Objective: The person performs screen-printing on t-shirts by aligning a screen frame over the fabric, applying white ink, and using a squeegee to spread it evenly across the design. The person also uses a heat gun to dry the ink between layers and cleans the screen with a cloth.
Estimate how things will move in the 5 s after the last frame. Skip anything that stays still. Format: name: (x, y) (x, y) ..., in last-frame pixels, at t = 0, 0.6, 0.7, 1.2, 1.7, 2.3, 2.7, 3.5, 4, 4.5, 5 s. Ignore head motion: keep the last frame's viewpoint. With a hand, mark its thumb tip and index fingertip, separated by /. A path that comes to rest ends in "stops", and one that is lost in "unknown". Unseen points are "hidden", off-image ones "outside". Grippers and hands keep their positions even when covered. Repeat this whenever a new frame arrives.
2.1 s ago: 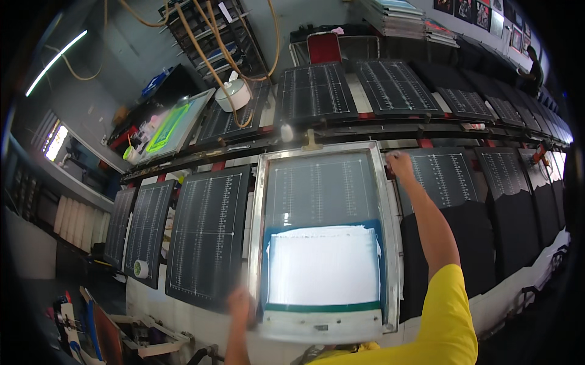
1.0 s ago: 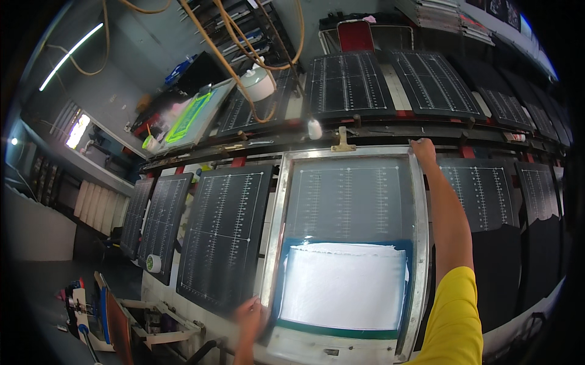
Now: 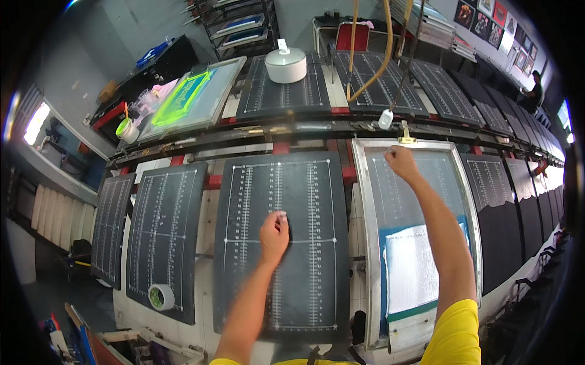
silver wrench: (315, 129) (315, 129) (315, 129) (316, 132) (339, 118) (370, 134) stops
left hand: (284, 218)/(284, 216) (289, 225)/(290, 220) (290, 226)/(291, 221) (292, 228)/(292, 221) (317, 179)/(317, 175) (360, 151)/(357, 148) (360, 154)/(357, 149) (361, 154)/(358, 150) (361, 153)/(358, 150) (366, 159)/(359, 149) (366, 159)/(359, 150)
right hand: (386, 155)/(389, 155) (365, 139)/(363, 145) (359, 134)/(358, 138) (328, 136)/(333, 131) (363, 115)/(363, 120) (398, 121)/(397, 129) (390, 123)/(390, 130) (391, 125)/(393, 133) (392, 129)/(391, 139) (389, 134)/(382, 141) (385, 133)/(381, 140)

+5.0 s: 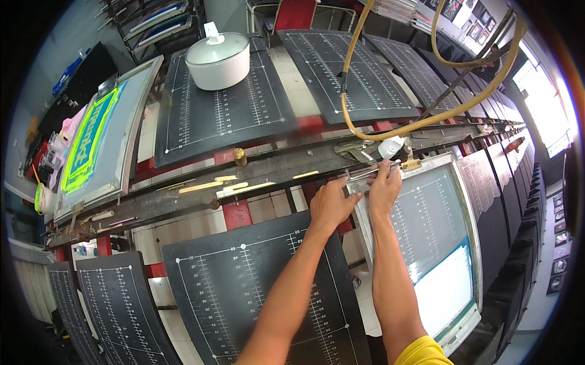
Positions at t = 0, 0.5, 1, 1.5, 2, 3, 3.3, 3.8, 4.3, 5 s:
silver wrench: (368, 172) (460, 155) (457, 149) (456, 149) (453, 151) (453, 151) (467, 143) (280, 168) (266, 194) hidden
left hand: (360, 197)/(345, 179) (353, 192)/(337, 183) (352, 192)/(336, 184) (353, 192)/(338, 182) (353, 191)/(336, 183) (348, 193)/(334, 185) (351, 189)/(337, 184) (325, 214)/(323, 210) (262, 347)/(266, 352) outside
right hand: (385, 158)/(377, 166) (466, 151)/(457, 151) (468, 138)/(463, 141) (469, 139)/(460, 139) (463, 140)/(455, 141) (463, 141)/(457, 143) (467, 145)/(462, 146) (289, 173)/(288, 165) (264, 257)/(264, 248) (467, 353)/(464, 351)

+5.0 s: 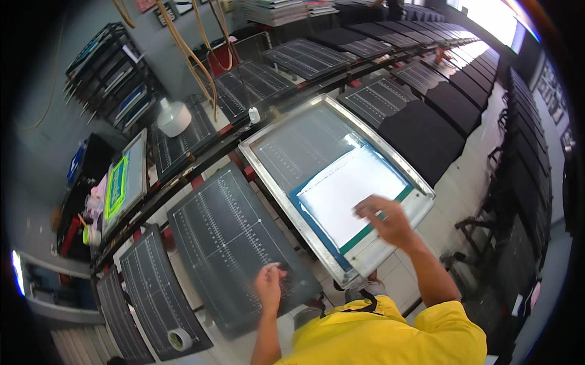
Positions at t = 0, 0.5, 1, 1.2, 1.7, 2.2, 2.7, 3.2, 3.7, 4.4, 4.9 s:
metal squeegee with green blade: (388, 233) (388, 233) (388, 233) (388, 233) (388, 233) (393, 230) (385, 218) (388, 222) (377, 211) (342, 172) (380, 213)
left hand: (274, 267)/(277, 264) (317, 269)/(308, 266) (310, 267)/(304, 267) (308, 267)/(301, 266) (309, 266)/(306, 270) (360, 275)/(351, 260) (343, 257)/(342, 246) (342, 262)/(342, 253) (335, 251)/(336, 242) (299, 211)/(301, 203) (336, 254)/(336, 244)
right hand: (363, 213)/(356, 211) (417, 173)/(414, 169) (407, 174)/(404, 172) (409, 174)/(405, 173) (408, 174)/(406, 173) (422, 207)/(414, 195) (412, 192)/(404, 187) (417, 194)/(414, 189) (408, 187)/(403, 185) (372, 153)/(371, 149) (408, 188)/(403, 184)

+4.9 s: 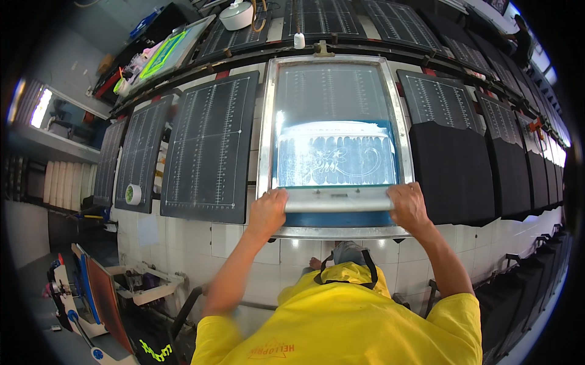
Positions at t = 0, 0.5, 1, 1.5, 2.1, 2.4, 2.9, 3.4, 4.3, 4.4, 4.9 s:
metal squeegee with green blade: (337, 199) (338, 184) (334, 143) (338, 189) (337, 194) (337, 157) (335, 134) (338, 209) (336, 225) stops
left hand: (278, 204)/(283, 195) (280, 185)/(286, 178) (279, 148)/(284, 140) (276, 191)/(282, 185) (279, 194)/(285, 188) (280, 159)/(286, 152) (277, 142)/(281, 138) (277, 214)/(283, 205) (272, 225)/(263, 208) (266, 219)/(256, 204) (255, 206)/(254, 206)
right hand: (394, 202)/(391, 194) (394, 186)/(391, 179) (387, 147)/(387, 142) (396, 191)/(393, 184) (394, 197)/(391, 188) (391, 165)/(388, 154) (390, 142)/(391, 136) (395, 212)/(393, 206) (408, 219)/(413, 206) (412, 216)/(416, 204) (413, 208)/(412, 203)

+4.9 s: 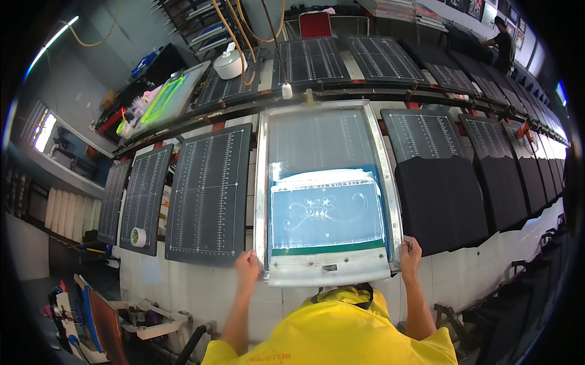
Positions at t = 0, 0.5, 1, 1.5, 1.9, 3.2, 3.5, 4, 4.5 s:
aluminium screen-printing frame with blue stencil: (324, 181) (322, 183) (323, 182) (324, 182) (362, 187) (453, 183) (443, 178) (435, 175) (434, 173)
left hand: (254, 252)/(253, 252) (254, 250)/(252, 260) (252, 249)/(253, 258) (251, 245)/(253, 253) (283, 259)/(285, 263) (400, 249)/(396, 251) (393, 249)/(389, 251) (386, 244)/(383, 249) (385, 241)/(381, 246)
right hand: (404, 243)/(403, 238) (403, 235)/(401, 233) (404, 235)/(401, 234) (407, 231)/(404, 227) (443, 254)/(441, 248) (501, 242)/(499, 238) (494, 229)/(491, 224) (487, 218)/(483, 215) (485, 216)/(482, 212)

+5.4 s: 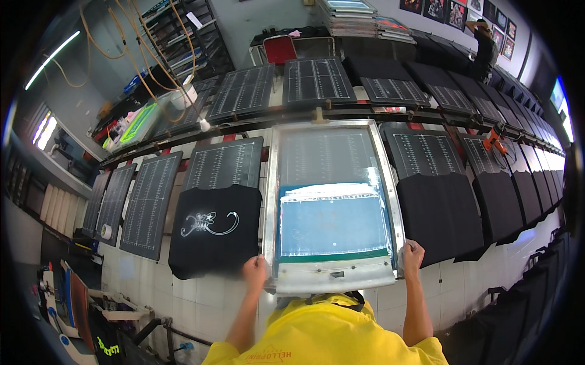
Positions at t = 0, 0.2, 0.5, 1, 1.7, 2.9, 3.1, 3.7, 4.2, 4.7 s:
metal squeegee with green blade: (335, 273) (335, 273) (335, 273) (335, 273) (328, 276) (336, 232) (337, 201) (335, 190) (336, 226) (335, 270)
left hand: (261, 257)/(262, 265) (263, 256)/(260, 264) (264, 256)/(262, 262) (266, 252)/(263, 261) (288, 297)/(291, 303) (337, 283)/(345, 291) (337, 283)/(342, 294) (336, 286)/(336, 300) stops
right hand: (407, 246)/(404, 240) (406, 246)/(404, 241) (407, 245)/(405, 241) (411, 238)/(411, 234) (363, 288)/(358, 272) (353, 235)/(352, 227) (352, 206)/(351, 197) (347, 195)/(345, 186) (352, 229)/(351, 222) (351, 279)/(349, 269)

